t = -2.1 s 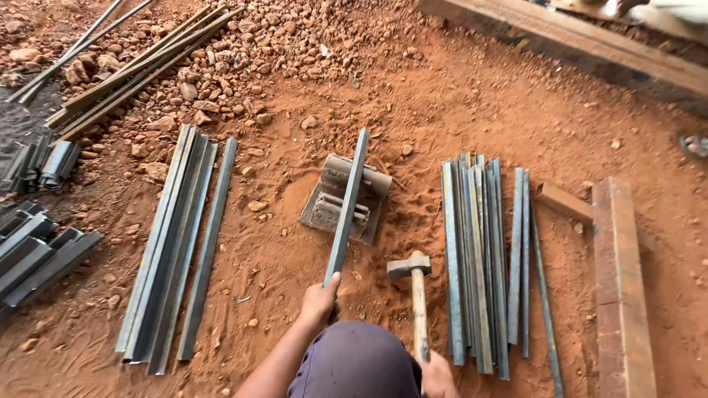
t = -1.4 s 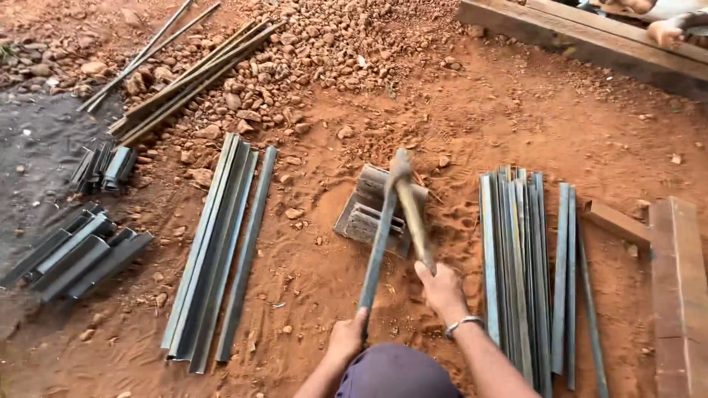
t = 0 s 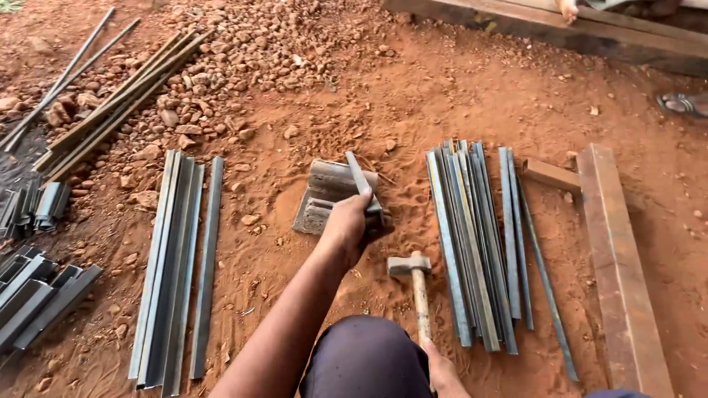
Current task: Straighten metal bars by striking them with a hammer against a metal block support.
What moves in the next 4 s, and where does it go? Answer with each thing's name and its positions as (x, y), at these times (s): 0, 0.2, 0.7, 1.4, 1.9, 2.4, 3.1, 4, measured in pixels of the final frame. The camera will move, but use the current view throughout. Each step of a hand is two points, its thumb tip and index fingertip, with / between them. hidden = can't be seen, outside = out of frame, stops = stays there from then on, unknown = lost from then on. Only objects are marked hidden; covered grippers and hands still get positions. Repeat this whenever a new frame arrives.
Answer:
wooden-handled hammer: (419, 290) (419, 287) (419, 294) (419, 300) (460, 110) (391, 159) (427, 278) (415, 296)
grey steel angle bar: (363, 186) (369, 177) (373, 180) (347, 212) (336, 234) (327, 256) (347, 205) (356, 175)
left hand: (367, 190)/(376, 203) (375, 182)/(387, 194) (376, 174)/(391, 189) (338, 271)/(336, 279) (325, 307)/(315, 325) (317, 343)/(305, 358) (342, 233)/(355, 253) (349, 174)/(372, 191)
right hand: (430, 340)/(421, 353) (428, 340)/(423, 354) (427, 345)/(417, 357) (418, 364)/(414, 361) (424, 233)/(424, 242) (405, 230)/(400, 241) (446, 350)/(436, 357) (422, 397)/(427, 388)

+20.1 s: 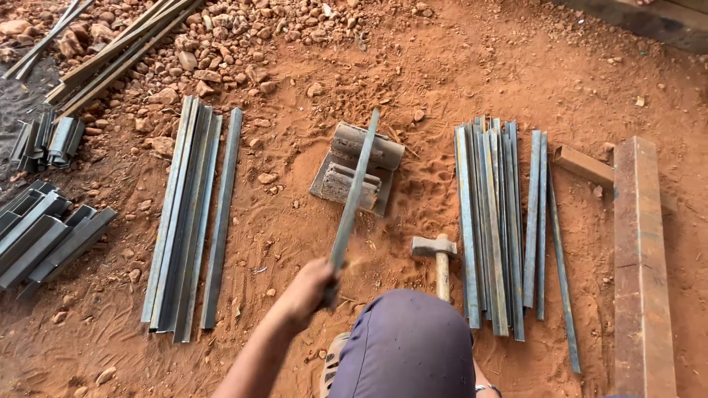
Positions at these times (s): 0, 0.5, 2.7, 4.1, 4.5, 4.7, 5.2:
wooden-handled hammer: hidden (490, 139) hidden hidden hidden hidden (424, 277)
grey steel angle bar: (354, 197) (352, 187) (392, 147) hidden hidden hidden hidden
grey steel angle bar: (222, 218) (222, 218) (222, 218) (222, 218) (222, 218) (222, 218) (215, 183)
left hand: (336, 265)/(340, 271) (330, 259)/(318, 275) (379, 149)/(410, 168) (204, 307)/(183, 309) (205, 295)/(184, 301) (206, 290)/(187, 302) (208, 274)/(189, 279)

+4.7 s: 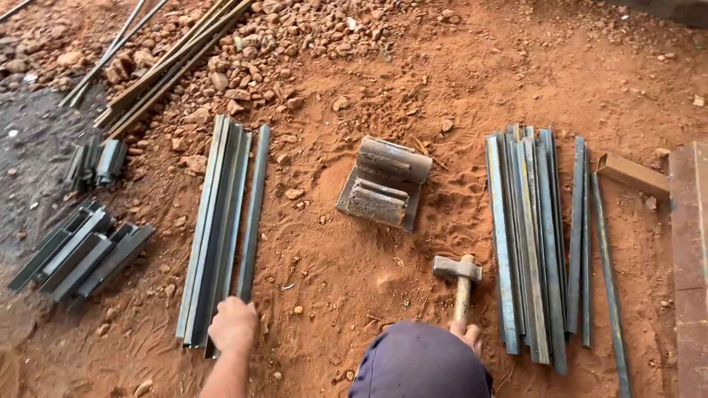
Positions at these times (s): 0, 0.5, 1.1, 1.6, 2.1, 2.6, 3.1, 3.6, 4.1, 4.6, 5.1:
wooden-handled hammer: hidden (470, 297) (433, 202) (421, 221) (441, 211) (437, 162) (440, 155) (445, 155) (447, 153) (448, 157) (449, 160)
grey steel angle bar: (253, 218) (263, 211) (271, 204) (373, 163) (389, 182) (403, 160) (422, 141) (429, 141) stops
left hand: (255, 303)/(238, 314) (257, 288)/(240, 292) (280, 236)/(266, 225) (377, 210)/(382, 213) (376, 239)/(384, 240) (400, 181)/(417, 185) (415, 144)/(444, 158) (423, 145)/(451, 139) (428, 146)/(450, 141) (437, 135)/(453, 148) (435, 134)/(452, 144)

